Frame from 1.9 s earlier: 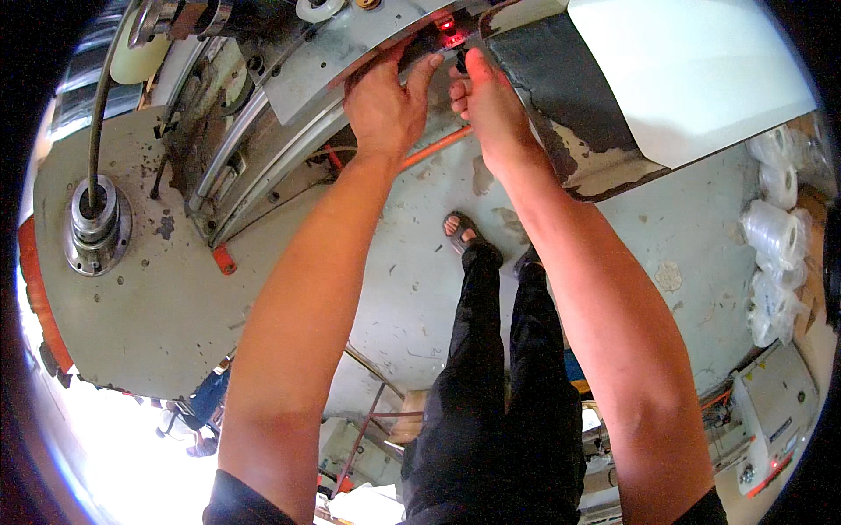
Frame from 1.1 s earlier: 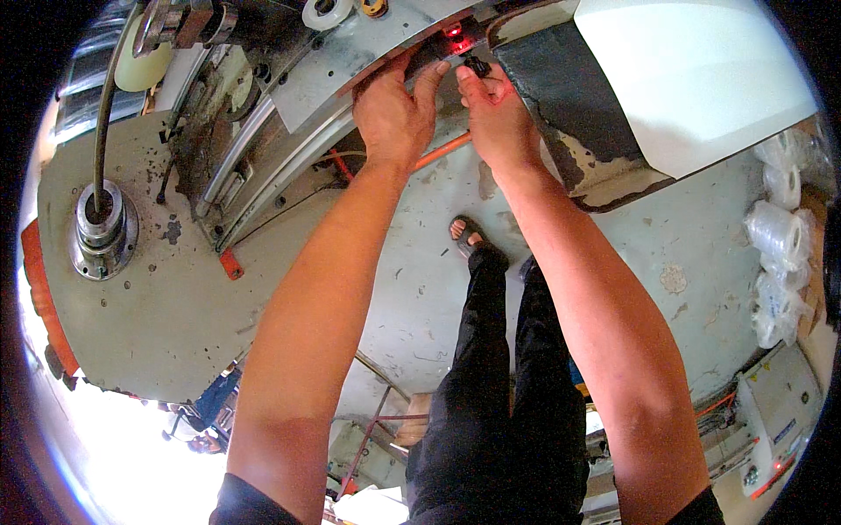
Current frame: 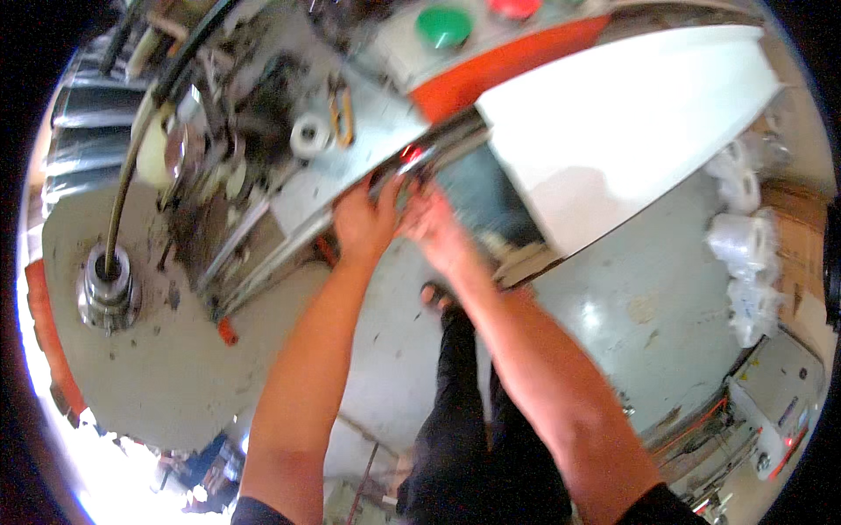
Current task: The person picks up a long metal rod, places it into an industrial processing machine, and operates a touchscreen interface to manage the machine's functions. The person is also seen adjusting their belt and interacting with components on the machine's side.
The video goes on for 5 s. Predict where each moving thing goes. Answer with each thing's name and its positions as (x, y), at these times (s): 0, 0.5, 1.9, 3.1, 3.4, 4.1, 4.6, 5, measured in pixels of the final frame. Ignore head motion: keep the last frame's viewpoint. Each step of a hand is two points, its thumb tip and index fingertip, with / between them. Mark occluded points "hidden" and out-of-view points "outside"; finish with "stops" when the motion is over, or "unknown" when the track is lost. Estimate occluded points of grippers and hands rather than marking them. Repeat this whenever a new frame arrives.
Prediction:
long metal rod with black wrapped section: (160, 92) (160, 92) (160, 92) (269, 57) (251, 58) (283, 54) (250, 62) (287, 60)
left hand: (396, 179)/(378, 166) (383, 360)/(362, 333) (545, 216)/(530, 231) (153, 154)/(199, 170) (155, 137)/(202, 166) (199, 117)/(209, 144) (247, 78)/(239, 76) (263, 76)/(268, 75)
right hand: (435, 179)/(409, 180) (582, 379)/(584, 371) (736, 94)/(730, 90) (189, 191)/(173, 180) (199, 237)/(230, 217) (254, 193)/(291, 171) (271, 56)/(260, 38) (304, 52)/(293, 38)

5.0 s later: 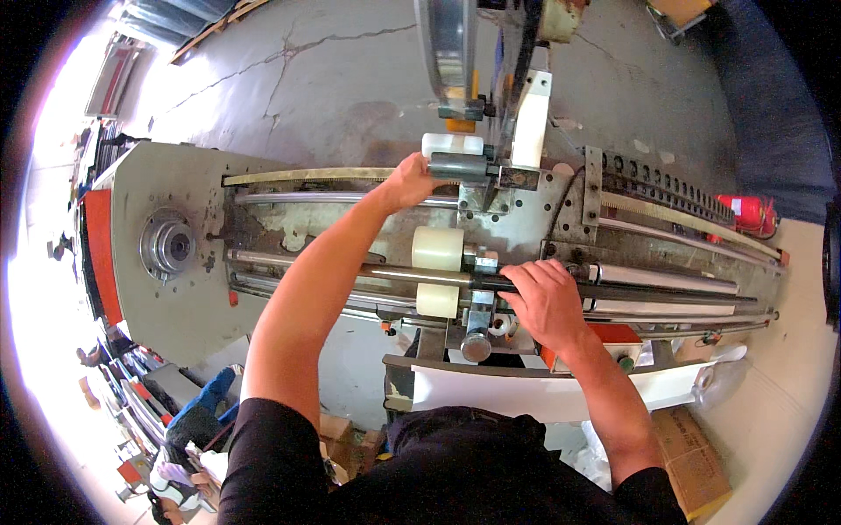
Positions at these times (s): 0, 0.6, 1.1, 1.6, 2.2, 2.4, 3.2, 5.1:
long metal rod with black wrapped section: (493, 282) (484, 310) (485, 328) (480, 323) (470, 314) (473, 319) (481, 312) (481, 338)
clear tape strip: (438, 177) (432, 199) (438, 198) (444, 201) (442, 209) (443, 206) stops
left hand: (444, 175)/(446, 171) (415, 246)/(423, 242) (415, 292)/(418, 285) (419, 282)/(400, 273) (428, 326)/(427, 290) (424, 325)/(426, 298) (419, 324)/(425, 269) (431, 300)/(400, 282)
right hand: (505, 295)/(508, 272) (505, 324)/(507, 300) (501, 343)/(502, 319) (501, 335)/(503, 312) (504, 319)/(506, 295) (504, 322)/(505, 297) (503, 320)/(506, 300) (469, 296)/(484, 284)

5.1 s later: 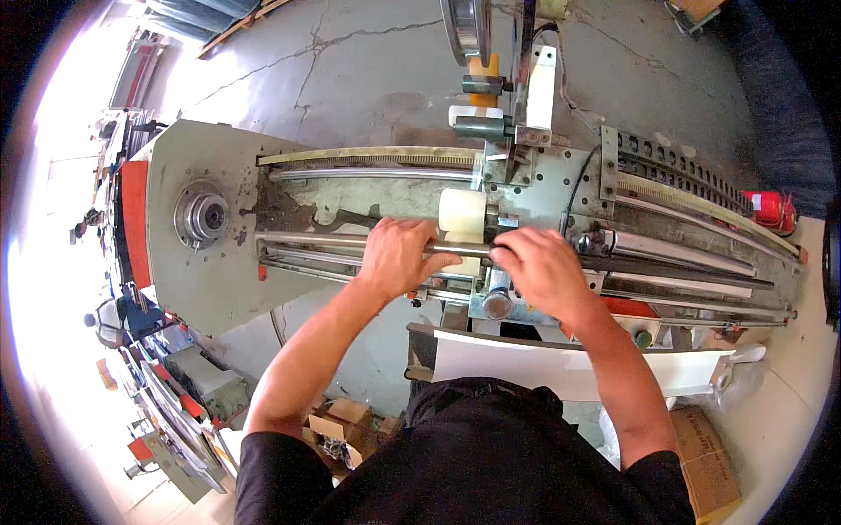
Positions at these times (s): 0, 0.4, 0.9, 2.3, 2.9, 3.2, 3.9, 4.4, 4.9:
long metal rod with black wrapped section: (506, 255) (458, 243) (498, 248) (178, 381) hidden hidden hidden hidden hidden
left hand: (460, 259)/(431, 243) (435, 244)/(425, 236) (426, 236)/(422, 217) (315, 408)/(314, 397) (239, 360)/(242, 354) (224, 335)/(228, 332) stops
right hand: (496, 253)/(510, 245) (464, 258)/(489, 242) (552, 248)/(560, 243) (215, 384)/(210, 375) (152, 307)/(142, 294) (158, 301)/(146, 292) (163, 308)/(151, 296) stops

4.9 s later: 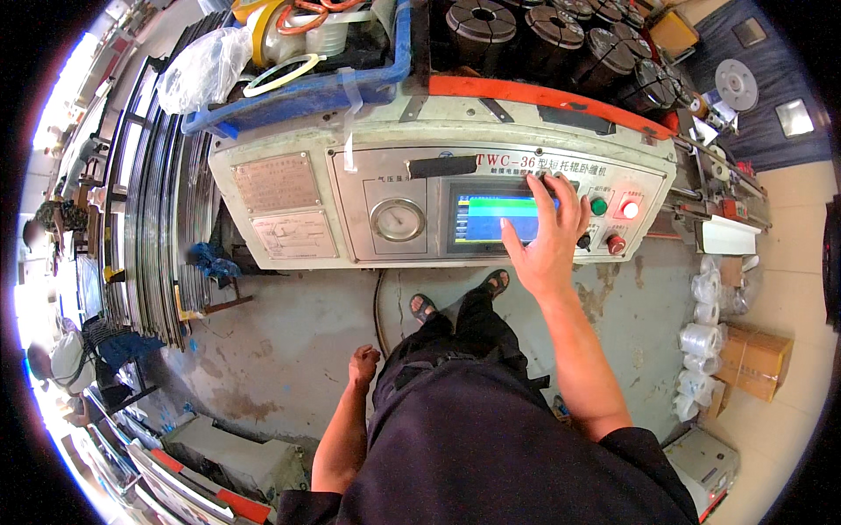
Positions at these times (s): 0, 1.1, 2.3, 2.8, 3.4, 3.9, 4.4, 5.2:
left hand: (374, 351)/(373, 347) (378, 351)/(377, 348) (382, 356)/(379, 350) (382, 355)/(379, 350) (384, 357)/(382, 355) (384, 355)/(379, 352) (390, 354)/(389, 351) (718, 254)/(719, 240)
right hand: (509, 224)/(532, 181) (533, 238)/(557, 183) (518, 236)/(552, 182) (498, 227)/(539, 173) (481, 233)/(523, 175) (538, 237)/(570, 180) (536, 235)/(569, 182) (708, 299)/(708, 285)

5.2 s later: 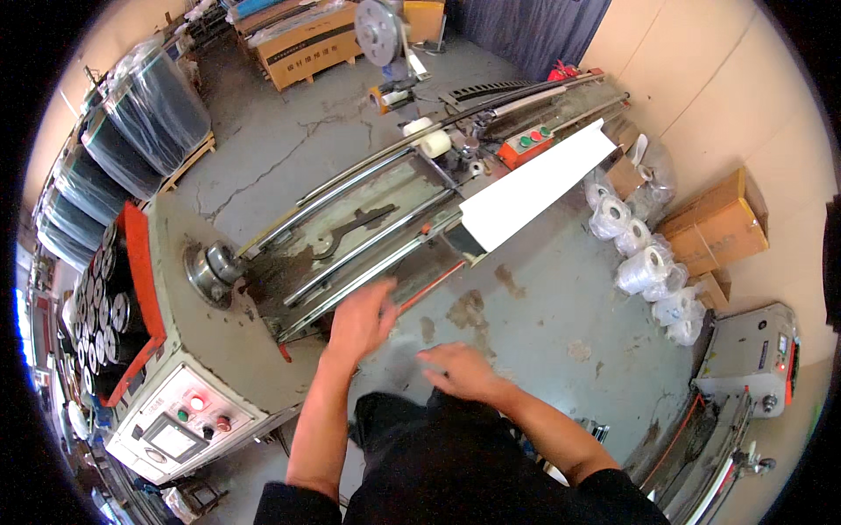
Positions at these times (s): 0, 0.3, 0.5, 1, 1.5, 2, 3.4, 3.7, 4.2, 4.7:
left hand: (392, 315)/(389, 289) (441, 171)/(425, 130) (446, 155)/(426, 117) (438, 153)/(428, 123) (431, 151)/(422, 126) (458, 153)/(441, 120) (474, 132)/(465, 112) (469, 133)/(460, 113) (453, 140)/(443, 121) (402, 171)/(391, 152)
right hand: (428, 375)/(420, 355) (510, 248)/(502, 237) (514, 177)/(507, 164) (473, 170)/(460, 159) (457, 164)/(452, 167) (484, 150)/(481, 152) (579, 132)/(583, 111) (576, 125)/(580, 104) (520, 173)/(510, 157) (443, 225)/(434, 204)

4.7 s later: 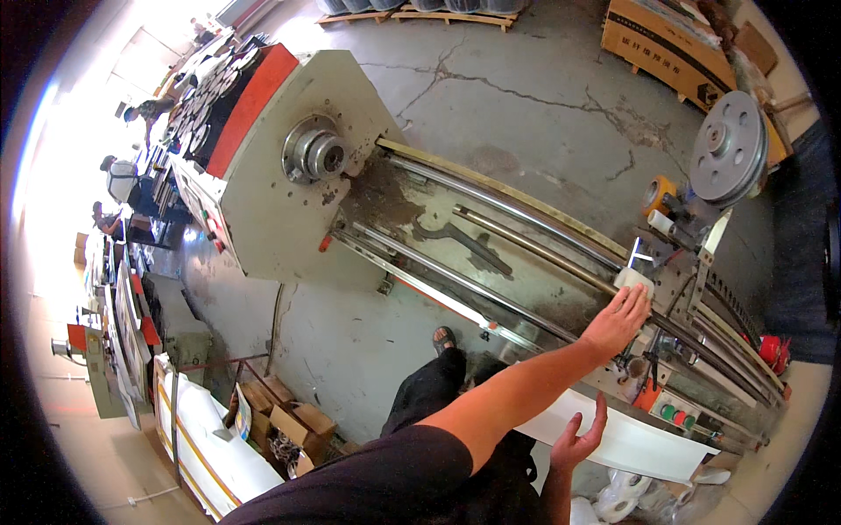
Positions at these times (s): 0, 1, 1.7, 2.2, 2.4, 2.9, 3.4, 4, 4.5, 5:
long metal rod with black wrapped section: (653, 315) (653, 315) (537, 266) (530, 261) (528, 259) (523, 255) (517, 246) (517, 245) (501, 237) (509, 241)
left hand: (630, 326)/(646, 301) (461, 255)/(488, 215) (430, 222)/(444, 196) (405, 208)/(404, 193) (394, 205)/(390, 191) (401, 210)/(401, 196) (446, 233)/(450, 215) (367, 198)/(368, 184) (464, 239)/(464, 222) (353, 192)/(350, 180)
right hand: (579, 417)/(601, 397) (626, 372)/(655, 356) (722, 353)/(728, 346) (720, 353)/(725, 344) (717, 352)/(720, 342) (692, 340)/(697, 326) (633, 314)/(643, 295) (638, 316)/(648, 299) (590, 295)/(603, 274) (612, 301)/(624, 282)

